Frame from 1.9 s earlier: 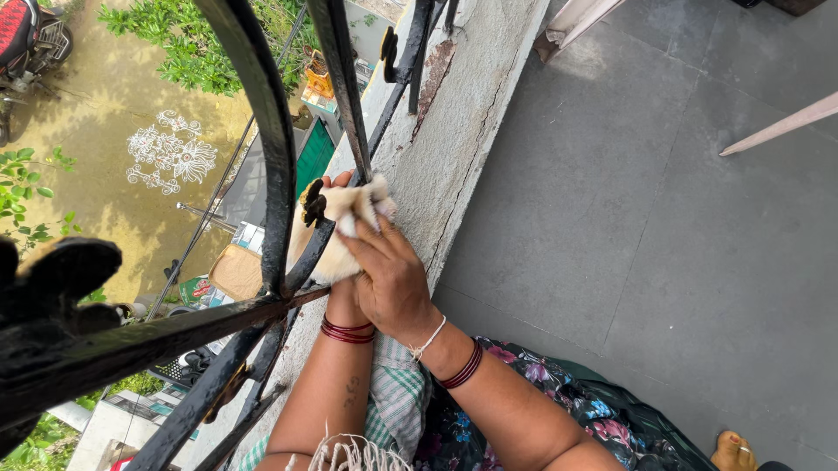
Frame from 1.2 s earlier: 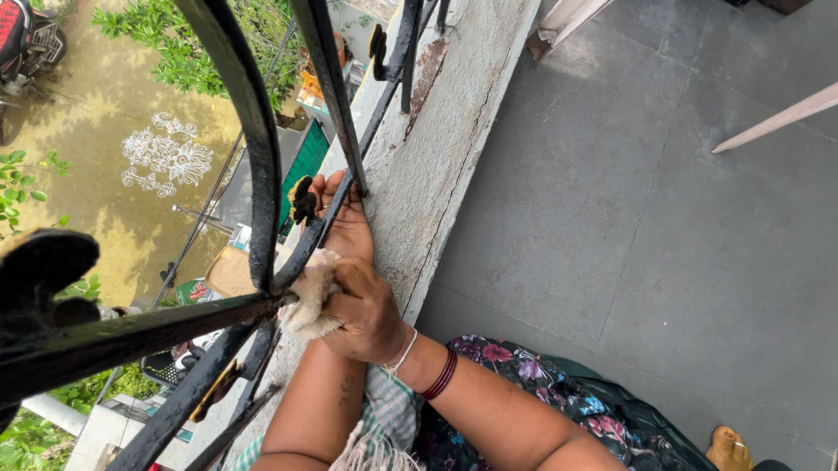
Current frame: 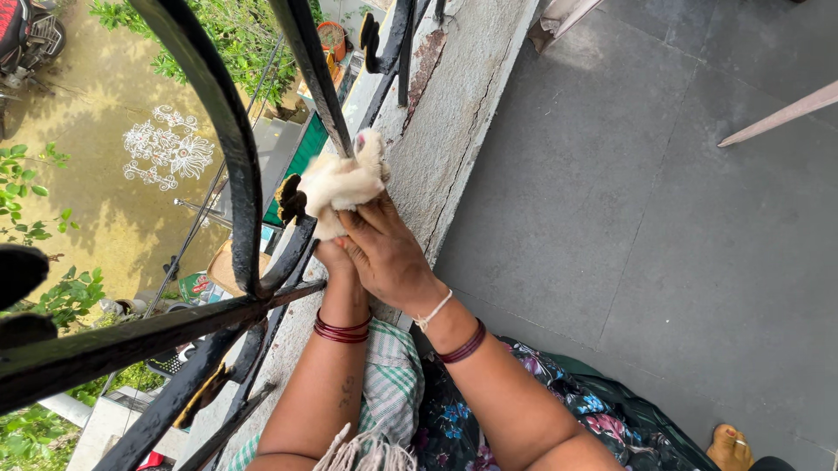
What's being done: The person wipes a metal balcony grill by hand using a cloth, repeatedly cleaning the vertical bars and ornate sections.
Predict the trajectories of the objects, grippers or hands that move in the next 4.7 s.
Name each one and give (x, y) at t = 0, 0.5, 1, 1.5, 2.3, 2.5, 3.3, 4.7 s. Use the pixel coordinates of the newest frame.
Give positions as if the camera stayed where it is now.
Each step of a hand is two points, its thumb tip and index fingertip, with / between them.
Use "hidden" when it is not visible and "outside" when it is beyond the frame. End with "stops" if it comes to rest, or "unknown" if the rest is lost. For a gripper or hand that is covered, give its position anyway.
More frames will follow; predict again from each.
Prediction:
cream cleaning cloth: (343, 183) (343, 174) (373, 184) (377, 176) (367, 193) (355, 182) (335, 194) (361, 187)
left hand: (325, 202)/(336, 185) (317, 200)/(334, 174) (335, 187)/(326, 170) (330, 185)/(326, 169) (325, 186)/(328, 170) (334, 187)/(333, 169) (327, 205)/(345, 179) (351, 197)/(338, 163)
right hand: (340, 239)/(339, 198) (358, 226)/(370, 181) (372, 207)/(391, 177) (375, 203)/(390, 186) (385, 208)/(377, 178) (376, 207)/(372, 177) (328, 248)/(324, 207) (383, 209)/(379, 182)

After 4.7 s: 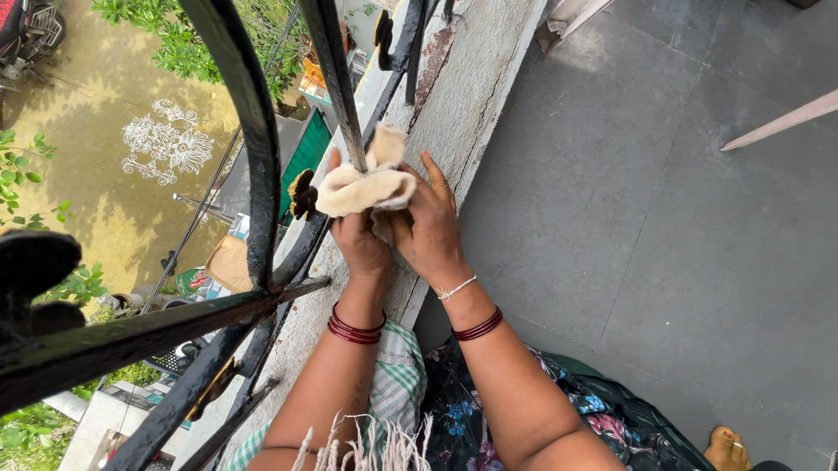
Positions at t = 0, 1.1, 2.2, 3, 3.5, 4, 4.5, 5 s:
cream cleaning cloth: (368, 183) (354, 188) (343, 192) (350, 202) (354, 203) (349, 186) (389, 192) (372, 183)
left hand: (358, 193)/(345, 159) (329, 199)/(332, 170) (357, 184)/(363, 160) (345, 189)/(361, 160) (373, 188)/(356, 156) (339, 188)/(339, 160) (346, 181)/(341, 159) (323, 191)/(336, 156)
right hand: (389, 206)/(386, 179) (376, 214)/(367, 179) (381, 215)/(373, 170) (385, 207)/(361, 179) (376, 202)/(372, 172) (371, 179)/(370, 165) (400, 188)/(411, 153) (361, 204)/(374, 154)

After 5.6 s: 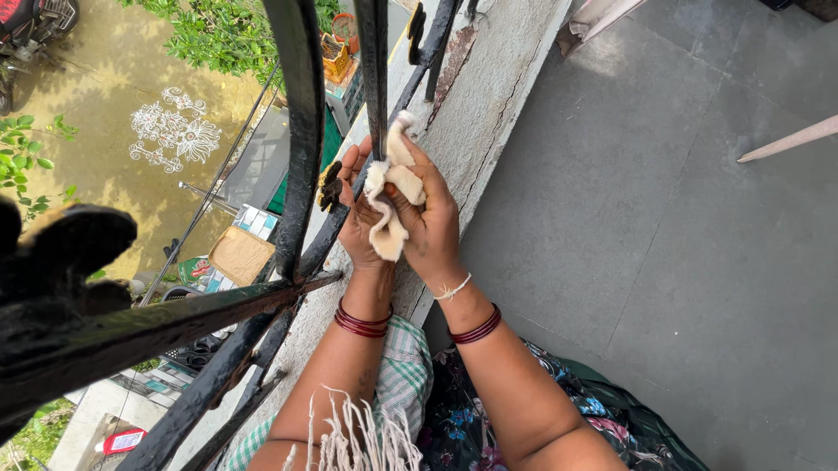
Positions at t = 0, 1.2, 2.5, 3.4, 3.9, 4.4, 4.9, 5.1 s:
cream cleaning cloth: (392, 190) (380, 175) (392, 189) (416, 166) (354, 219) (354, 193) (358, 209) (430, 157)
left hand: (339, 184)/(359, 150) (357, 189)/(345, 153) (350, 190)/(358, 151) (379, 178)/(374, 155) (394, 215)/(382, 171) (400, 215)/(375, 181) (418, 194)/(389, 160) (415, 205)/(406, 183)
right hand: (387, 187)/(403, 149) (374, 183)/(395, 142) (384, 229)/(394, 171) (417, 187)/(443, 145) (343, 272)/(331, 241) (367, 229)/(347, 193) (365, 227)/(357, 207) (403, 193)/(429, 155)

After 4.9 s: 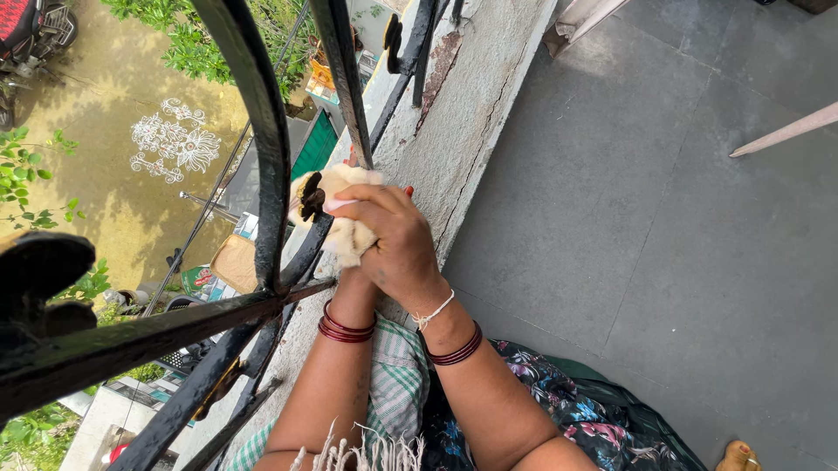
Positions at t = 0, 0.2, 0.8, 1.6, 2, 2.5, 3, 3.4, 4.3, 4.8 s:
cream cleaning cloth: (342, 212) (409, 158) (380, 186) (392, 179) (369, 186) (374, 180) (379, 174) (384, 182) (370, 172) (371, 174)
left hand: (405, 196)/(374, 164) (403, 207)/(393, 186) (397, 192)/(365, 153) (399, 200)/(384, 166) (373, 193)/(371, 167) (375, 189)/(374, 179) (359, 176)/(359, 180) (355, 177)/(355, 190) (357, 181)/(358, 181) (346, 178)/(350, 174)
right hand: (349, 230)/(341, 210) (384, 194)/(408, 157) (382, 196)/(390, 158) (371, 194)/(389, 167) (361, 203)/(373, 164) (423, 297)/(460, 212) (597, 389)/(616, 359) (673, 442)/(694, 419) (689, 448)/(717, 452) outside

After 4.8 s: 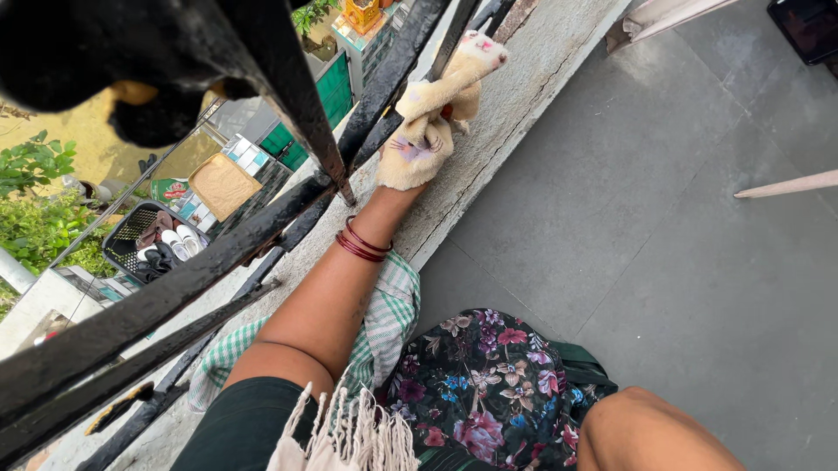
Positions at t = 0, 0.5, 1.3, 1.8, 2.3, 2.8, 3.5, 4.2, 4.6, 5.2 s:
cream cleaning cloth: (432, 114) (434, 109) (446, 116) (437, 121) (430, 107) (430, 119) (489, 72) (449, 104) (440, 115) (439, 102)
left hand: (406, 111)/(411, 109) (429, 122)/(434, 103) (447, 145)/(443, 110) (434, 139)/(431, 112) (429, 116)/(427, 88) (436, 109)/(436, 80) (415, 92)/(393, 61) (355, 94)/(388, 74) (368, 94)/(395, 80) (372, 93)/(397, 84)
right hand: outside (469, 163)/(498, 114) (452, 121)/(450, 98) (426, 151)/(443, 113) (430, 145)/(434, 107) (438, 130)/(447, 98) (478, 134)/(491, 101) (429, 141)/(436, 109) (428, 141)/(433, 119) (425, 138)/(442, 103)

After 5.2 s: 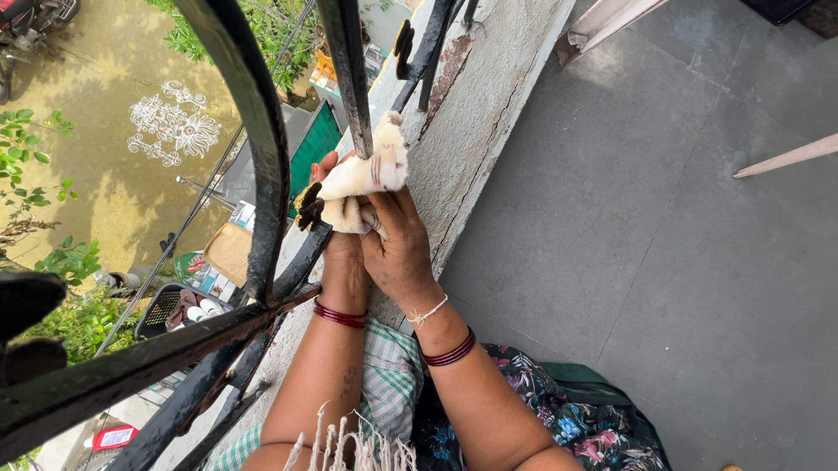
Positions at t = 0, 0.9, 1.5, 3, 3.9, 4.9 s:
cream cleaning cloth: (364, 179) (374, 185) (381, 185) (368, 174) (368, 174) (374, 186)
right hand: (360, 216)/(366, 181) (367, 217)/(367, 185) (368, 204)/(373, 184) (364, 205)/(369, 181) (356, 206)/(369, 179) (376, 198)/(379, 174)

